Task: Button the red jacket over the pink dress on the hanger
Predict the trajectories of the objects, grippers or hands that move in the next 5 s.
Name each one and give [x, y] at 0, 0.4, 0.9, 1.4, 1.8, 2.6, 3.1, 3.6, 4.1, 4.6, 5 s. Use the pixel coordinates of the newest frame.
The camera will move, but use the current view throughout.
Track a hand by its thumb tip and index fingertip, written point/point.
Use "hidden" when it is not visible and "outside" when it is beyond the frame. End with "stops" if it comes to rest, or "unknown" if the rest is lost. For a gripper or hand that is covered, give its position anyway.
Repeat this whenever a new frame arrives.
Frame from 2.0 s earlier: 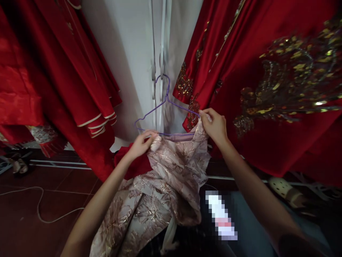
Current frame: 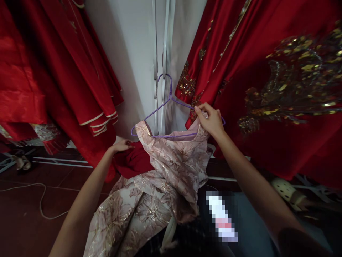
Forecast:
red jacket with flower clasps: [134, 160] [130, 153] [135, 149] [140, 146] [138, 147] [135, 145] [142, 137] [147, 131] [159, 127] [164, 127] [169, 130]
purple wire hanger: [171, 107] [171, 107] [168, 108] [167, 107] [167, 107] [165, 107] [165, 107] [166, 107] [166, 106] [162, 105] [168, 106]
left hand: [136, 145]/[134, 143] [131, 126]/[130, 130] [140, 112]/[136, 118] [153, 110]/[149, 115] [147, 115]/[145, 120] [145, 116]/[142, 119] [147, 116]/[146, 120] [147, 115]/[145, 120] [147, 117]/[146, 122] [145, 117]/[143, 121] [150, 119]/[148, 123]
right hand: [196, 109]/[196, 113] [198, 107]/[197, 111] [195, 108]/[195, 115] [191, 106]/[191, 110] [172, 125]/[171, 127] [168, 132]/[164, 131] [171, 117]/[171, 115] [174, 122]/[172, 115] [211, 114]/[209, 112] [222, 109]/[223, 112] [203, 116]/[204, 120]

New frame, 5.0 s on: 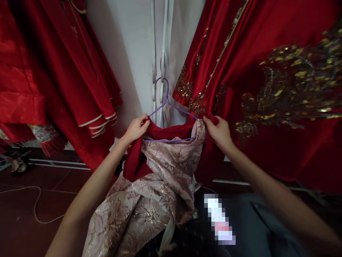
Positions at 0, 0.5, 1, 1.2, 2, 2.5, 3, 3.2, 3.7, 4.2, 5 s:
red jacket with flower clasps: [168, 133] [168, 129] [166, 131] [166, 143] stops
left hand: [149, 122]/[147, 125] [148, 123]/[146, 125] [155, 136]/[155, 134] [165, 142]/[166, 139] [161, 145]/[163, 142] [160, 146]/[163, 143] [163, 145]/[163, 145] [164, 145]/[164, 147] [164, 159]/[171, 144] [153, 173]/[156, 168] [162, 163]/[161, 158]
right hand: [201, 120]/[202, 123] [182, 136]/[185, 135] [181, 132]/[179, 134] [170, 136]/[169, 138] [168, 143]/[167, 139] [167, 142]/[167, 138] [167, 143]/[165, 136] [167, 143]/[165, 136] [167, 157]/[169, 136] [191, 150]/[189, 146] [166, 162]/[158, 157]

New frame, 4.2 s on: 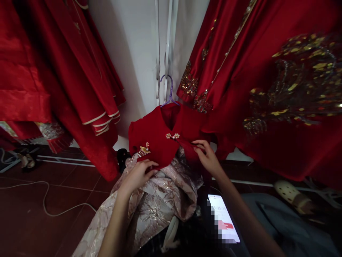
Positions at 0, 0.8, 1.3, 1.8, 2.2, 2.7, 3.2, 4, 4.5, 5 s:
left hand: [156, 170]/[160, 165] [166, 160]/[164, 156] [156, 155]/[157, 151] [148, 152]/[143, 148] [148, 151]/[147, 147] [148, 150]/[147, 147] [156, 177]/[159, 167] [156, 167]/[155, 166] [156, 169]/[156, 165] [155, 171]/[151, 165]
right hand: [195, 148]/[193, 143] [169, 159]/[161, 154] [160, 157]/[161, 151] [157, 153]/[158, 152] [152, 148]/[153, 147] [152, 147]/[152, 146] [177, 157]/[176, 158] [158, 164]/[159, 164] [157, 164]/[158, 163] [168, 157]/[170, 149]

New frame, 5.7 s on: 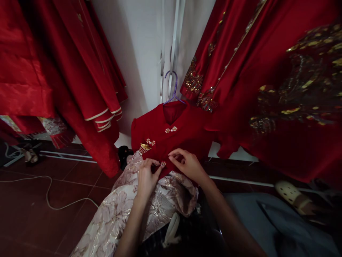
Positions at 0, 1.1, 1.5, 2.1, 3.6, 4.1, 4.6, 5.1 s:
red jacket with flower clasps: [171, 140] [170, 140] [171, 140] [172, 139] [178, 140] [178, 139] [180, 138] [173, 122]
left hand: [162, 166]/[159, 165] [155, 151]/[155, 152] [152, 146]/[153, 146] [155, 144]/[152, 145] [174, 132]/[173, 131] [175, 133]/[175, 132] [164, 127]/[165, 122] [134, 124]/[136, 117]
right hand: [171, 159]/[169, 156] [174, 168]/[172, 167] [173, 170]/[171, 168] [174, 171]/[172, 169] [177, 178]/[176, 173] [177, 178]/[176, 174] [176, 122]/[170, 118] [190, 118]/[198, 119]

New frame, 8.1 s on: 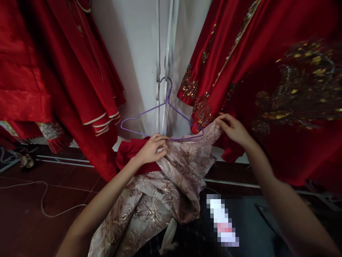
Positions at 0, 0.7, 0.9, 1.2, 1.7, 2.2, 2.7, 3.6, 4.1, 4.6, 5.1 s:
pink brocade dress: [163, 186] [167, 186] [168, 187] [167, 185] [164, 183] [165, 182] [165, 181] [170, 183] [167, 184] [161, 187] [161, 187]
red jacket with flower clasps: [134, 156] [134, 156] [134, 156] [134, 156] [134, 156] [134, 156] [136, 161] [152, 151] [148, 149] [144, 148] [146, 139]
purple wire hanger: [167, 111] [171, 110] [170, 109] [174, 109] [174, 109] [175, 109] [174, 108] [170, 109] stops
left hand: [166, 150]/[165, 152] [177, 144]/[174, 148] [171, 143]/[170, 147] [137, 136]/[137, 138] [131, 133]/[132, 133] [131, 119]/[138, 126] [138, 144]/[135, 145] [155, 110]/[155, 114] [158, 123]/[156, 123] [152, 122]/[148, 122] [151, 122]/[148, 123]
right hand: [217, 121]/[216, 121] [204, 117]/[201, 116] [201, 119]/[199, 120] [205, 113]/[207, 115] [205, 111]/[208, 113] [203, 112]/[206, 116] [203, 113]/[206, 116] [201, 119]/[203, 125] [197, 108]/[197, 123] [170, 130]/[165, 132] [174, 129]/[173, 123]

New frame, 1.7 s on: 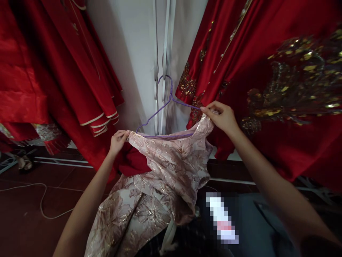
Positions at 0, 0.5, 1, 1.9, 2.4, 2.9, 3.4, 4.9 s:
red jacket with flower clasps: [133, 160] [133, 160] [134, 160] [143, 150] [142, 149] [137, 148] [143, 139] [164, 131]
left hand: [129, 133]/[130, 133] [129, 119]/[136, 125] [136, 144]/[133, 144] [153, 109]/[152, 113] [156, 123]/[154, 122] [149, 121]/[145, 121] [148, 122]/[145, 123] [151, 126]/[149, 128]
right hand: [202, 109]/[205, 112] [200, 111]/[204, 115] [200, 111]/[203, 115] [198, 118]/[200, 123] [195, 106]/[195, 122] [168, 129]/[163, 131] [172, 128]/[171, 122] [197, 114]/[201, 117]

